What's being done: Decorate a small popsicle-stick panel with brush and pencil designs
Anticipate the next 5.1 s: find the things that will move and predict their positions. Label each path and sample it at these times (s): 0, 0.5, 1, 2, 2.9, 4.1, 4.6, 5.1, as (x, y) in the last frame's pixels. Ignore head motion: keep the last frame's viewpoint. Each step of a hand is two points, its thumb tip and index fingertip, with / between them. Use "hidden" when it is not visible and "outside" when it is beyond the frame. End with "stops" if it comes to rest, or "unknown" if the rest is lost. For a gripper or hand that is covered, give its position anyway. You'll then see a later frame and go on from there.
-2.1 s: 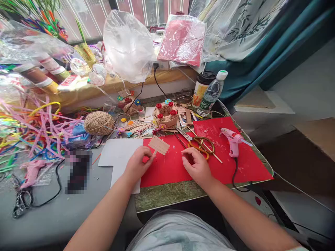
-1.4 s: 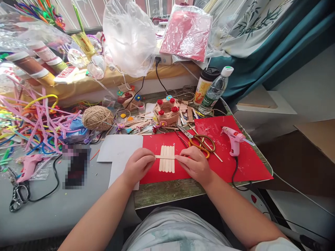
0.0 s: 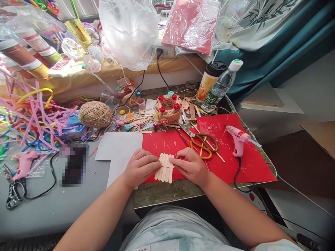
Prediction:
popsicle-stick panel: (165, 167) (165, 168) (161, 152) (165, 159) (162, 158) stops
left hand: (158, 165)/(161, 165) (159, 166)/(163, 165) (157, 155)/(154, 138) (166, 169)/(168, 152) (166, 186)/(169, 173) (166, 184)/(168, 169) (166, 186)/(168, 170) (166, 187)/(167, 169)
right hand: (176, 163)/(168, 161) (175, 163)/(169, 163) (176, 156)/(174, 152) (165, 172)/(164, 168) (168, 168)/(162, 164) (169, 164)/(162, 159) (169, 163)/(160, 155) (166, 163)/(163, 162)

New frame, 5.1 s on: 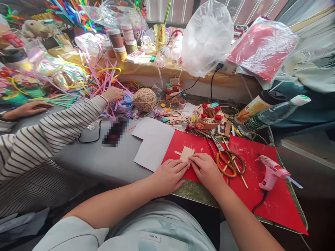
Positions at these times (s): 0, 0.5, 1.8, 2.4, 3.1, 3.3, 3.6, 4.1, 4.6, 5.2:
right hand: (191, 161)/(187, 159) (188, 158)/(188, 163) (189, 154)/(190, 159) (190, 152)/(189, 156) (190, 152)/(190, 156) (190, 152)/(190, 155) (190, 151)/(189, 154) (191, 149)/(190, 152) stops

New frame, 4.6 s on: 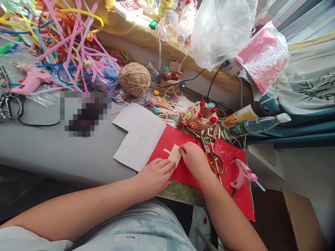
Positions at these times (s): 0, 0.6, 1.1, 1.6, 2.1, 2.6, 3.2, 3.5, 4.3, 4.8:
right hand: (181, 148)/(179, 150) (181, 148)/(179, 149) (181, 147)/(179, 149) (180, 148)/(179, 151) (191, 144)/(186, 144) (184, 150)/(182, 149) (181, 148)/(180, 150) (180, 147)/(180, 149) (180, 149)/(178, 146) (179, 146)/(178, 148)

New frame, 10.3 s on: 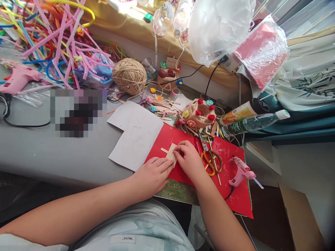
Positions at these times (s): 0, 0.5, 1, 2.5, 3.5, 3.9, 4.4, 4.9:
popsicle-stick panel: (171, 154) (173, 154) (177, 156) (173, 156) (177, 159) (177, 158) (175, 159) (178, 159)
left hand: (169, 179)/(176, 165) (169, 180)/(176, 167) (170, 182)/(178, 171) (175, 149)/(178, 142) unknown
right hand: (176, 151)/(174, 154) (180, 148)/(177, 150) (192, 149)/(186, 146) (183, 154)/(178, 153) (186, 151)/(181, 147) (189, 150)/(186, 145) (183, 154)/(180, 155) (181, 157)/(178, 163)

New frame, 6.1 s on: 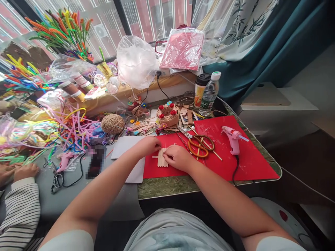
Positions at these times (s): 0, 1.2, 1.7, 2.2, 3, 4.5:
popsicle-stick panel: (162, 158) (162, 157) (163, 158) (163, 161) (159, 148) (156, 150)
left hand: (162, 148)/(161, 145) (161, 145)/(161, 140) (156, 159)/(156, 157) (154, 162)/(153, 162) (158, 152)/(160, 149) (151, 152)/(152, 151)
right hand: (165, 156)/(168, 161) (164, 155)/(168, 160) (171, 146)/(168, 144) (168, 146)/(165, 144) (163, 149)/(165, 148) (165, 159)/(156, 153)

